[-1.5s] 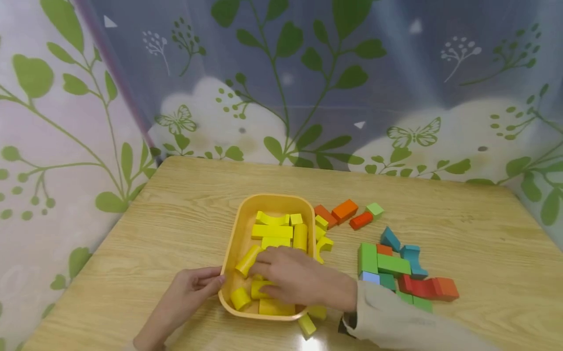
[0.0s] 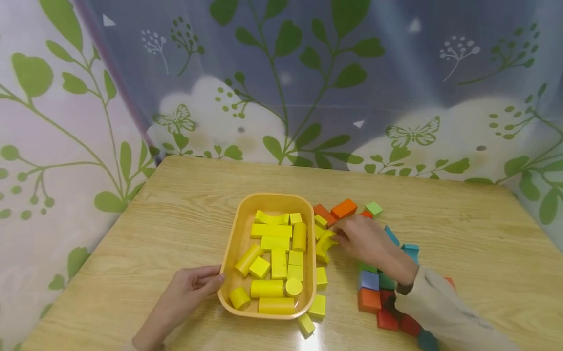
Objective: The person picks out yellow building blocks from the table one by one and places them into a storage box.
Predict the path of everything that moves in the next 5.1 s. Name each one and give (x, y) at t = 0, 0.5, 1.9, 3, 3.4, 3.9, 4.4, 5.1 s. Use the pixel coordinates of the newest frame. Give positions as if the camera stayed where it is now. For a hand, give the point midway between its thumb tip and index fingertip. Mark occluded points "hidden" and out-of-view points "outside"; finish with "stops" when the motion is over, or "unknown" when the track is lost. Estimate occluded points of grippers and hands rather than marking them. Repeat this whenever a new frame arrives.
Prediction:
yellow arch block: (325, 247) (276, 225) (240, 260) (250, 253) stops
yellow cube block: (321, 276) (321, 276) (321, 276) (321, 276) (321, 276) (321, 274) (322, 274) (282, 230)
long yellow cylinder block: (248, 258) (248, 258) (250, 277) (243, 277) stops
right hand: (330, 235) (295, 215) (249, 252) (257, 248) (304, 214) (318, 269) (317, 271) (285, 234)

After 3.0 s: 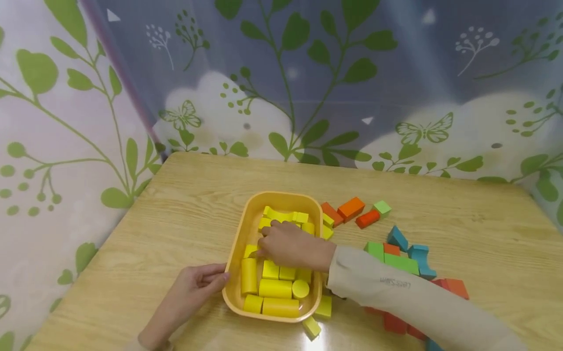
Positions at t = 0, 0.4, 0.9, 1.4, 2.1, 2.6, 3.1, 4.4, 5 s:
yellow cube block: (327, 277) (327, 277) (327, 275) (328, 274) (287, 229) (265, 233) (263, 237) stops
small yellow rectangular block: (327, 220) (327, 220) (327, 220) (327, 220) (327, 220) (327, 220) (328, 220) (256, 229) (253, 237)
right hand: (262, 247) (310, 213) (324, 269) (323, 271) (291, 233) (271, 238) (332, 222) (255, 228) (254, 233)

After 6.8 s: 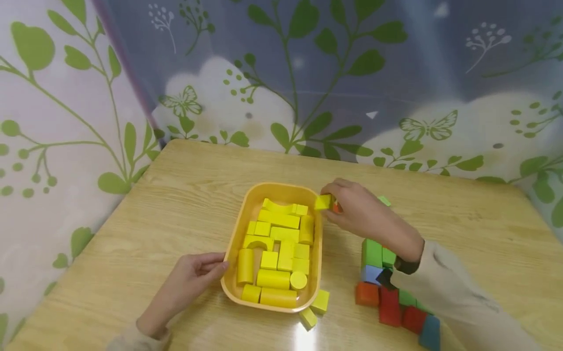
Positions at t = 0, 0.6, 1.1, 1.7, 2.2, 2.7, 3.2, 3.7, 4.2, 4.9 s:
small yellow rectangular block: (323, 202) (275, 241) (282, 248) stops
yellow cube block: (321, 301) (321, 301) (321, 301) (322, 300) (276, 212) (253, 213) (256, 213) (261, 217) stops
small yellow rectangular block: (308, 318) (308, 318) (308, 318) (308, 318) (308, 318) (308, 318) (308, 318) (309, 318) (315, 317) (267, 198)
right hand: (317, 210) (277, 247) (291, 233) (320, 301) (283, 222) (251, 212) (268, 212) (318, 319) (313, 319) (273, 197)

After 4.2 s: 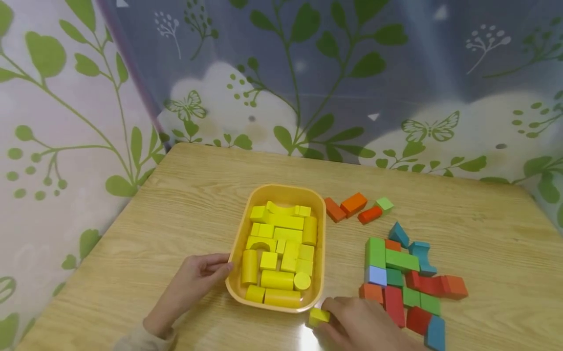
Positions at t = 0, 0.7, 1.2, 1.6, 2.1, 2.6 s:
orange plastic storage box: (277, 248) (285, 254) stops
small yellow rectangular block: (318, 317) (270, 200) (267, 206) (268, 209) stops
right hand: (316, 319) (276, 198) (269, 204) (272, 209) (306, 210) (341, 215)

